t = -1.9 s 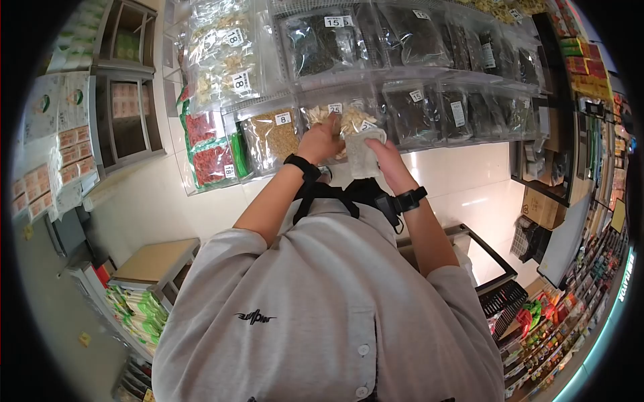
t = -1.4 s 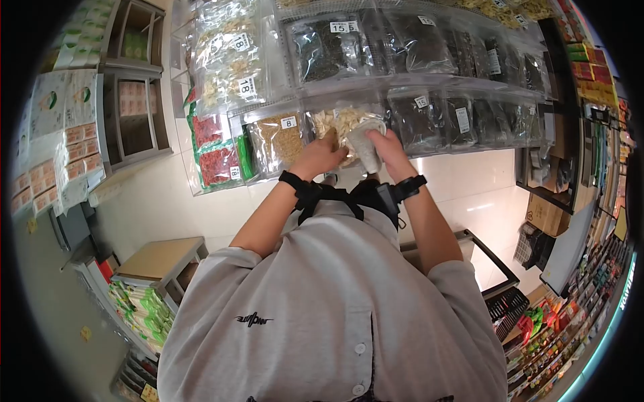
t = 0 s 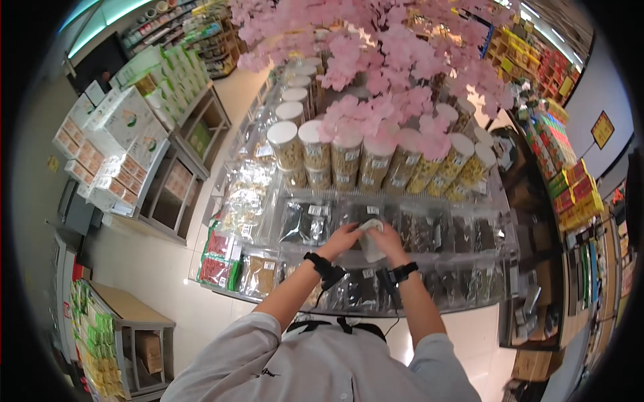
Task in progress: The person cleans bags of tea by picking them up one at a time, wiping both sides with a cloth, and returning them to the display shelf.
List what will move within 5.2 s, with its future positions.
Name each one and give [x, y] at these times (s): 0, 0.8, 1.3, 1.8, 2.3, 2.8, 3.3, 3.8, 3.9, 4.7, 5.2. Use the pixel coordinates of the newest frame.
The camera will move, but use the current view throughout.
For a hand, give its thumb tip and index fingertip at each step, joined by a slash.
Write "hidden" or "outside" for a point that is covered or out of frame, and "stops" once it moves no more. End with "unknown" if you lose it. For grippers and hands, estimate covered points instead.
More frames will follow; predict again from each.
grey-white cloth: [370, 241] [381, 274] [379, 260] [371, 256] [354, 270] [354, 264] [343, 291] [348, 291] [350, 286] [370, 264] [370, 266]
clear bag of dark tea labelled 15: [357, 225] [353, 254] [357, 269] [346, 278] [339, 259] [336, 274] [330, 267] [332, 268] [330, 264] [346, 270] [343, 269]
left hand: [361, 232]/[358, 226] [351, 257]/[357, 254] [362, 279]/[353, 246] [352, 280]/[348, 256] [353, 282]/[349, 258] [330, 270]/[334, 255] [312, 268]/[333, 264] [319, 261]/[334, 255] [315, 258]/[329, 252] [341, 262]/[347, 245] [333, 261]/[338, 240]
right hand: [369, 229]/[369, 225] [387, 267]/[382, 255] [387, 263]/[382, 247] [368, 273]/[357, 254] [351, 292]/[336, 282] [352, 281]/[341, 264] [349, 315]/[331, 306] [354, 309]/[342, 306] [357, 304]/[340, 302] [367, 281]/[353, 271] [376, 279]/[363, 263]

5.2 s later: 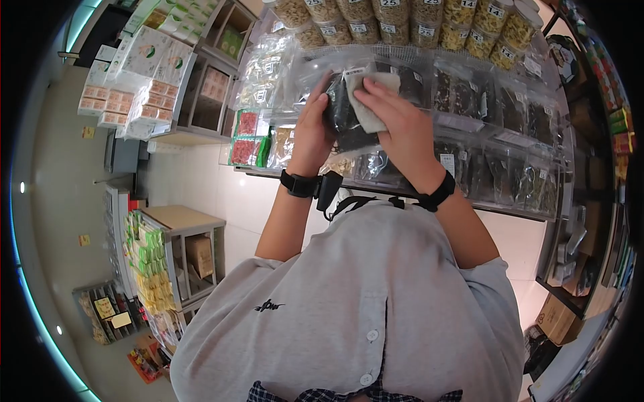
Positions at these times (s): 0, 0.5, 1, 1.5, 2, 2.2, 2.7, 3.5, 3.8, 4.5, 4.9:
grey-white cloth: [373, 99] [376, 91] [381, 128] [382, 127] [375, 130] [353, 144] [380, 122] [396, 102] [359, 111] [383, 87] [381, 82]
clear bag of dark tea labelled 15: [345, 109] [353, 114] [344, 111] [344, 109] [336, 106] [337, 105] [334, 102] [364, 91] [344, 93] [371, 121] [375, 121]
left hand: [326, 94]/[335, 73] [344, 102]/[347, 83] [329, 96]/[327, 78] [322, 99]/[321, 84] [313, 98]/[310, 84] [313, 98]/[320, 85] [309, 96]/[308, 82] [356, 96]/[327, 85] [332, 90]/[364, 88] [364, 105]/[381, 96] [355, 91]/[385, 93]
right hand: [386, 120]/[361, 92] [383, 111]/[366, 80] [391, 146]/[373, 126] [388, 152]/[371, 131] [378, 148]/[364, 128] [357, 168]/[339, 157] [384, 143]/[366, 131] [382, 116]/[391, 84] [363, 137]/[352, 102] [388, 110]/[375, 76] [384, 107]/[373, 72]

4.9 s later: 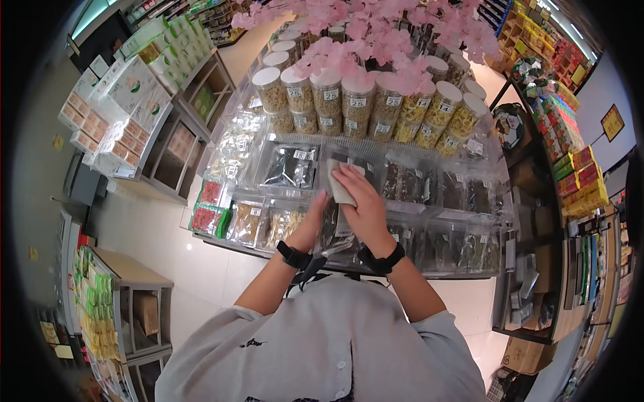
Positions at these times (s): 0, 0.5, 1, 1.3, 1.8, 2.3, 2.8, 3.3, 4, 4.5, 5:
grey-white cloth: [343, 181] [327, 202] [332, 194] [336, 213] [349, 201] [335, 207] [337, 202] [335, 206] [337, 202] [329, 209] [345, 199]
clear bag of dark tea labelled 15: [334, 211] [327, 202] [326, 196] [325, 201] [326, 210] [317, 217] [318, 217] [312, 210] [306, 189] stops
left hand: [321, 187]/[344, 188] [302, 176]/[336, 181] [303, 168]/[342, 176] [295, 169]/[335, 173] [303, 178]/[338, 176] [302, 197]/[325, 188] [294, 197]/[319, 186] [292, 193]/[313, 185] [293, 189]/[311, 181] stops
right hand: [343, 201]/[338, 172] [335, 226]/[319, 206] [337, 219]/[323, 202] [345, 236]/[331, 227] [354, 226]/[337, 204] [343, 231]/[323, 210] [344, 221]/[328, 199] [338, 223]/[327, 202] [345, 224]/[331, 198] [327, 233]/[314, 222] [347, 215]/[344, 188]

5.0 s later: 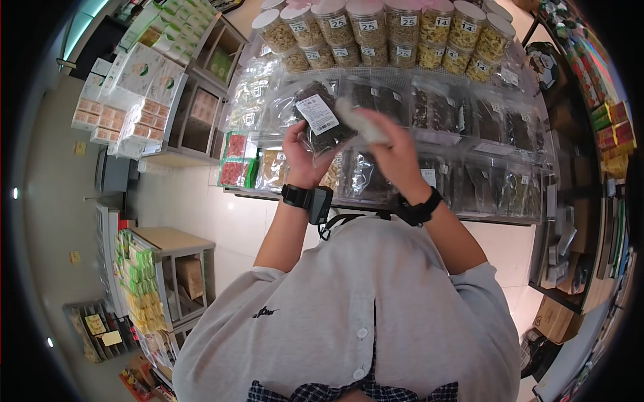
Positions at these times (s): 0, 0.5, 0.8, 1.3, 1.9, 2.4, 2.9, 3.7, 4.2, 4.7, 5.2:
grey-white cloth: [362, 124] [387, 126] [379, 146] [372, 151] [344, 139] [297, 159] [341, 147] [395, 164] [408, 143] [383, 142] [358, 142]
clear bag of dark tea labelled 15: [319, 119] [353, 124] [344, 131] [333, 157] [343, 157] [311, 139] [312, 151] [364, 163] [379, 128] [338, 117] [329, 111]
left hand: [300, 121]/[322, 110] [334, 117]/[354, 108] [342, 132]/[343, 122] [316, 141]/[330, 142] [333, 157]/[339, 139] [294, 133]/[299, 125] [297, 135]/[296, 123] [352, 165]/[350, 159] [355, 128]/[356, 120] [342, 115]/[354, 120] [329, 113]/[344, 119]
right hand: [367, 142]/[359, 111] [370, 133]/[377, 115] [379, 142]/[376, 134] [368, 152]/[367, 133] [349, 152]/[335, 130] [302, 174]/[288, 162] [340, 149]/[344, 135] [386, 159]/[380, 158] [398, 132]/[402, 129] [393, 128]/[393, 126] [362, 138]/[362, 130]

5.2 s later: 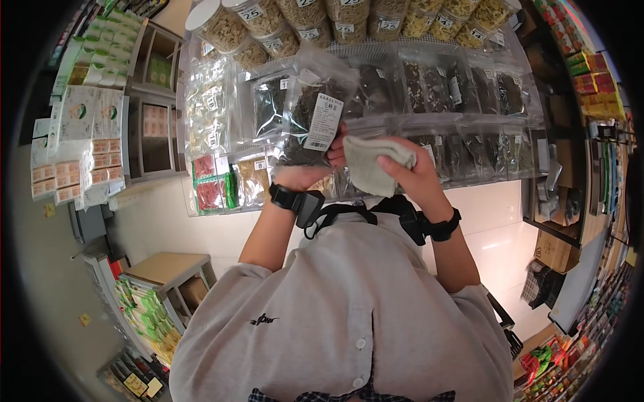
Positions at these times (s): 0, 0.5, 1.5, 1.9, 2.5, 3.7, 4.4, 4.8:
grey-white cloth: [374, 164] [388, 109] [376, 101] [368, 105] [378, 174] [435, 194] [450, 200] [455, 181]
clear bag of dark tea labelled 15: [315, 116] [338, 77] [347, 82] [346, 78] [350, 86] stops
clear bag of dark tea labelled 15: [369, 167] [369, 167] [369, 167] [369, 167] [365, 158] [415, 177] [425, 187] [424, 194]
left hand: [321, 124]/[342, 128] [317, 80]/[320, 82] [326, 88]/[323, 88] [338, 109]/[343, 97] [363, 176]/[354, 159] [421, 185]/[413, 167] [450, 188]/[425, 153] [430, 186]/[429, 155]
right hand: [380, 161]/[373, 145] [394, 97]/[382, 88] [373, 91]/[369, 88] [361, 93]/[362, 88] [377, 172]/[377, 165] [434, 176]/[422, 177] [449, 194]/[442, 181] [454, 187]/[458, 170]

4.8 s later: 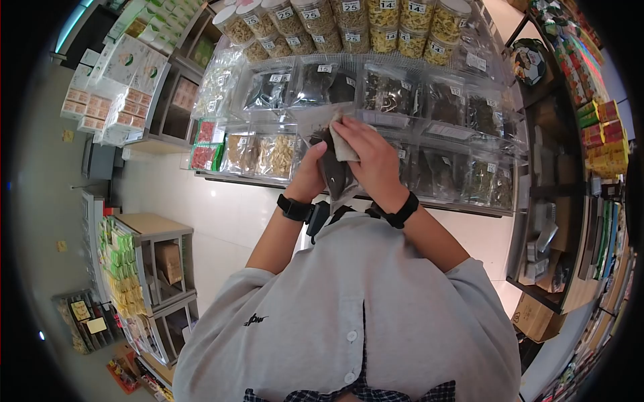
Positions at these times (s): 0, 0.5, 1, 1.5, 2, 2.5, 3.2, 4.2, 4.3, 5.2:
grey-white cloth: [345, 140] [347, 132] [353, 133] [344, 143] [327, 146] [326, 138] [303, 137] [291, 151] [286, 159] [296, 175]
clear bag of dark tea labelled 15: [332, 161] [333, 163] [341, 171] [330, 174] [335, 180] [325, 170] [310, 162] [291, 139] [289, 137] [274, 143]
left hand: [321, 140]/[342, 128] [320, 144]/[339, 131] [324, 151]/[349, 123] [291, 138]/[328, 127] [303, 143]/[334, 134] [284, 131]/[328, 125] [279, 137]/[315, 130] [253, 145]/[289, 128] [254, 144]/[291, 132] [244, 147]/[272, 131]
right hand: [352, 152]/[338, 123] [351, 142]/[341, 118] [362, 144]/[352, 119] [349, 156]/[341, 133] [335, 158]/[318, 133] [338, 148]/[319, 129] [308, 144]/[298, 125] [298, 169]/[274, 153] [294, 176]/[270, 160] [308, 191]/[286, 186]

